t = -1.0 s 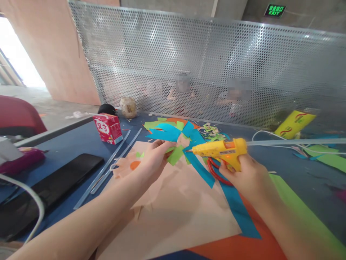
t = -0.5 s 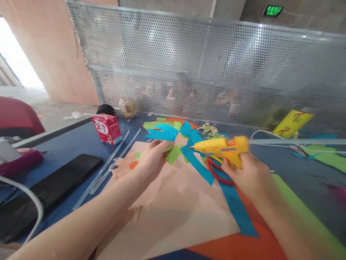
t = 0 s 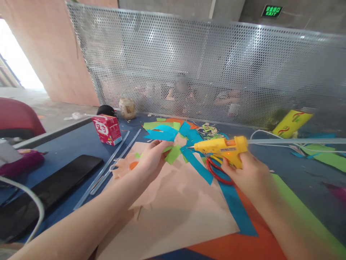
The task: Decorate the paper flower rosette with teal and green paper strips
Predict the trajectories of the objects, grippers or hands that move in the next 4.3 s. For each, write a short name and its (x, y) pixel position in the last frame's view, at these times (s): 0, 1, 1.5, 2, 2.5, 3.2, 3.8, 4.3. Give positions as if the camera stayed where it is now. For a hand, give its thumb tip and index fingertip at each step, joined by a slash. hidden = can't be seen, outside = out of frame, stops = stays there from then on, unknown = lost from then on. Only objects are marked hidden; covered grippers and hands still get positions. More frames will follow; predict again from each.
yellow hot glue gun: (225, 149) (220, 150) (220, 149) (219, 147) (215, 153) (239, 157) (274, 174) (274, 174)
green and teal paper rosette: (180, 142) (181, 143) (180, 142) (179, 139) (172, 135) (180, 138) (195, 160) (202, 151)
left hand: (174, 142)/(174, 139) (175, 144)/(173, 143) (175, 142)/(173, 141) (174, 141)/(172, 140) (167, 138)/(166, 135) (170, 141)/(169, 139) (183, 150)/(183, 153) (149, 121)/(147, 102)
right hand: (225, 158)/(231, 152) (222, 159)/(225, 155) (225, 157)/(227, 153) (221, 157)/(225, 151) (218, 160)/(221, 148) (239, 158)/(250, 156) (207, 153)/(207, 140) (213, 151)/(215, 145)

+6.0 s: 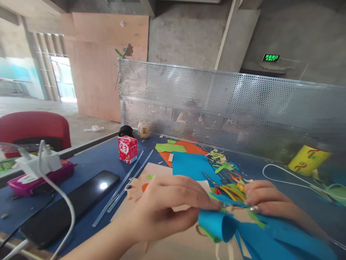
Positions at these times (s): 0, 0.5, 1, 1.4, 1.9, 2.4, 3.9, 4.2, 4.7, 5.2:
green and teal paper rosette: (241, 220) (231, 196) (221, 187) (218, 185) (216, 182) (215, 183) (215, 184) (222, 186) (249, 237) (245, 229)
left hand: (200, 213)/(230, 209) (195, 182)/(204, 178) (197, 174)/(200, 172) (197, 174)/(197, 168) (197, 174)/(197, 168) (190, 170)/(195, 166) (191, 163)/(193, 165) (196, 178)/(196, 164) (207, 256)/(236, 258) (198, 239)/(222, 248)
right hand: (271, 221)/(254, 213) (239, 195)/(240, 194) (232, 190)/(231, 185) (229, 186)/(228, 183) (227, 186)/(225, 184) (226, 185)/(224, 183) (226, 185)/(224, 184) (234, 189)/(232, 186) (287, 234)/(261, 234) (287, 230)/(263, 229)

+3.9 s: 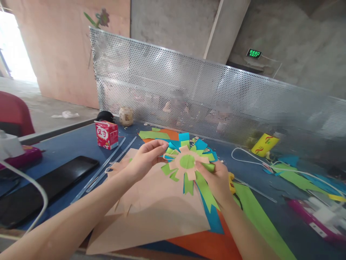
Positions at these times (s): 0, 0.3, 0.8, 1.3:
green and teal paper rosette: (187, 162) (191, 162) (199, 189) (199, 186)
left hand: (167, 145)/(170, 147) (170, 156)/(172, 145) (166, 203)/(183, 197) (164, 196)/(180, 200)
right hand: (196, 162)/(196, 162) (201, 164)/(200, 162) (225, 185)/(210, 189) (226, 183)/(212, 185)

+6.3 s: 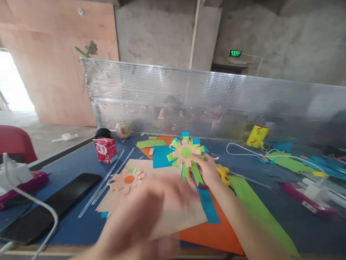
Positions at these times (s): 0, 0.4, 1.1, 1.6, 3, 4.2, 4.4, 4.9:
green and teal paper rosette: (186, 153) (178, 160) (177, 164) (177, 163) (183, 169) (183, 177) (176, 168) (177, 161)
right hand: (192, 155)/(193, 153) (184, 162)/(184, 159) (184, 162)/(184, 160) (184, 163)/(184, 161) (192, 164)/(191, 165) (197, 166)/(191, 171) (188, 165)/(187, 165) (184, 162)/(187, 165)

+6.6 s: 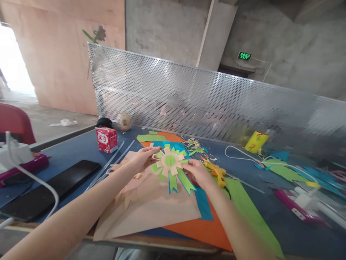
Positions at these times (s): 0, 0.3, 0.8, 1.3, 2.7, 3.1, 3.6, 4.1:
green and teal paper rosette: (170, 160) (173, 158) (172, 161) (172, 156) (171, 156) (178, 156) (175, 155) (171, 150)
left hand: (161, 148)/(162, 150) (159, 145)/(163, 150) (167, 156)/(166, 157) (167, 156)/(165, 155) (164, 153)/(163, 151) (163, 157)/(164, 158) (164, 157)/(167, 155) (165, 150)/(163, 151)
right hand: (180, 165)/(180, 166) (181, 163)/(180, 163) (179, 164)/(181, 164) (180, 161)/(178, 161) (182, 160)/(180, 159) (189, 159)/(187, 158) (184, 162)/(183, 158) (178, 162)/(177, 157)

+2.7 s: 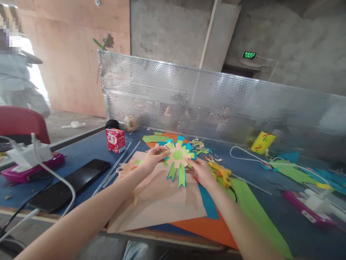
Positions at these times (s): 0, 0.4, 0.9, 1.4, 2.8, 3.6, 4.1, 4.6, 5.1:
green and teal paper rosette: (177, 155) (186, 154) (182, 152) (178, 148) (189, 149) (180, 163) (178, 170) (185, 175) (185, 175)
teal paper sheet: (163, 145) (163, 145) (163, 145) (163, 145) (163, 145) (163, 145) (163, 145) (163, 145) (179, 148)
left hand: (170, 152)/(169, 150) (170, 156)/(171, 157) (170, 156)/(174, 154) (171, 149)/(169, 150) (165, 146)/(164, 143) (163, 148)/(163, 145) (160, 154)/(161, 154) (164, 159)/(162, 153) (168, 156)/(166, 154)
right hand: (187, 159)/(186, 159) (194, 158)/(193, 157) (190, 161)/(189, 157) (184, 161)/(183, 156) (193, 156)/(194, 155) (183, 166)/(185, 163) (185, 165)/(190, 174) (200, 172)/(202, 173) (202, 177)/(203, 168)

